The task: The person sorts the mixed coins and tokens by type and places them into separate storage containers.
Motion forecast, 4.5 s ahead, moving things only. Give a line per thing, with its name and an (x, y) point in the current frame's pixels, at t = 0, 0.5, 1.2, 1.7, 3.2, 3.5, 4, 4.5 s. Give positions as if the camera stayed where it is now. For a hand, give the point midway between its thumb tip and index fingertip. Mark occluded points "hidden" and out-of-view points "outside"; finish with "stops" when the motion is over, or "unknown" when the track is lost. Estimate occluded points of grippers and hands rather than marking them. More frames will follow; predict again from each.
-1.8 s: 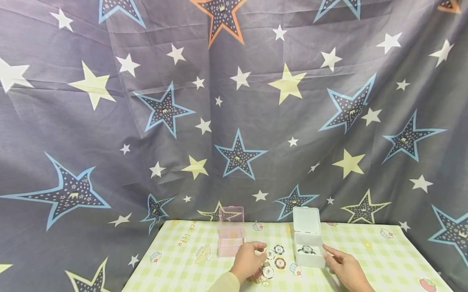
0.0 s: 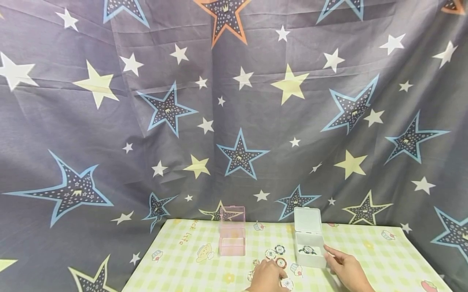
white poker chip: (287, 284) (289, 284) (288, 280) (289, 278) (297, 248) (299, 249) (303, 252) (303, 252)
left hand: (282, 282) (283, 283) (283, 281) (282, 276) (288, 245) (290, 245) (285, 244) (272, 251)

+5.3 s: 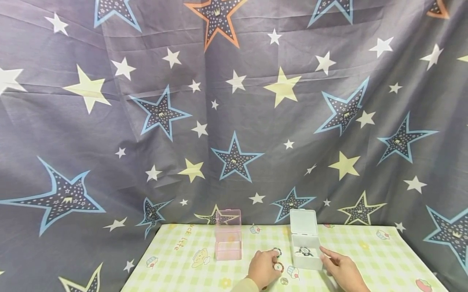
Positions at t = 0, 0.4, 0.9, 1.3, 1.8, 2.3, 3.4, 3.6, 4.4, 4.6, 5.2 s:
red poker chip: (278, 267) (278, 268) (279, 269) (279, 269) (278, 266) (284, 248) (295, 251) (298, 251) stops
left hand: (271, 264) (273, 268) (274, 269) (274, 269) (272, 265) (280, 248) (289, 249) (288, 250) (267, 248) (258, 249) (262, 253)

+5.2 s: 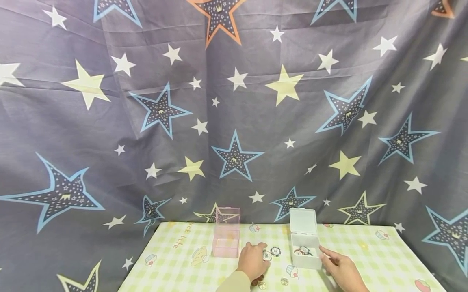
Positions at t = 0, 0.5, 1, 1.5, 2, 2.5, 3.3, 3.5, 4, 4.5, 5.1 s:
white poker chip: (267, 255) (271, 261) (272, 265) (274, 266) (274, 268) (274, 267) (286, 247) (289, 248) (291, 249) (300, 251) (300, 251)
left hand: (261, 252) (265, 259) (268, 265) (270, 265) (270, 267) (269, 267) (281, 248) (284, 248) (285, 248) (283, 249) (271, 247)

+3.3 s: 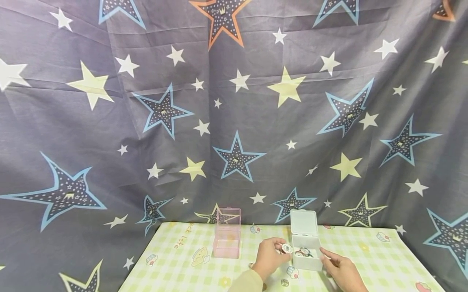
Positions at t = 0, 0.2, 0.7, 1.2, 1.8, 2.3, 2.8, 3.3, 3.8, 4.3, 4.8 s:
white poker chip: (287, 248) (290, 249) (292, 250) (301, 252) stops
black poker chip: (276, 252) (276, 252) (276, 252) (276, 252) (276, 252) (276, 252) (276, 252) (280, 261) (281, 268) (280, 270) (278, 266)
left hand: (282, 249) (285, 249) (286, 249) (284, 250) (272, 248) (265, 251) (271, 253) (277, 260) (276, 268) (277, 271) (275, 266)

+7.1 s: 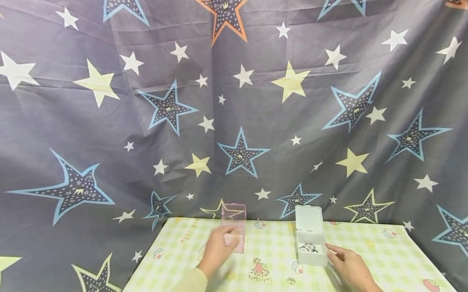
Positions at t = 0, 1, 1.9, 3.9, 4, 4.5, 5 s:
left hand: (232, 232) (218, 235) stops
right hand: (319, 247) (289, 274) (284, 280) (278, 282) (279, 282) (277, 284) (278, 285)

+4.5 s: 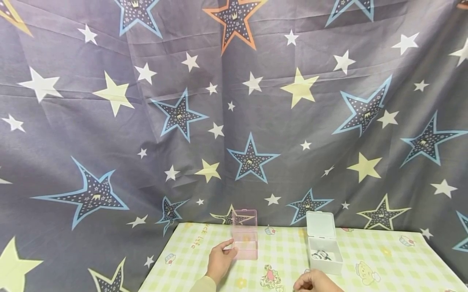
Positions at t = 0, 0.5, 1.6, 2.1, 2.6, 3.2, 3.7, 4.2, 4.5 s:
right hand: (290, 291) outside (255, 241) (249, 243) (251, 243) (263, 249) (273, 273) (270, 278) (270, 279)

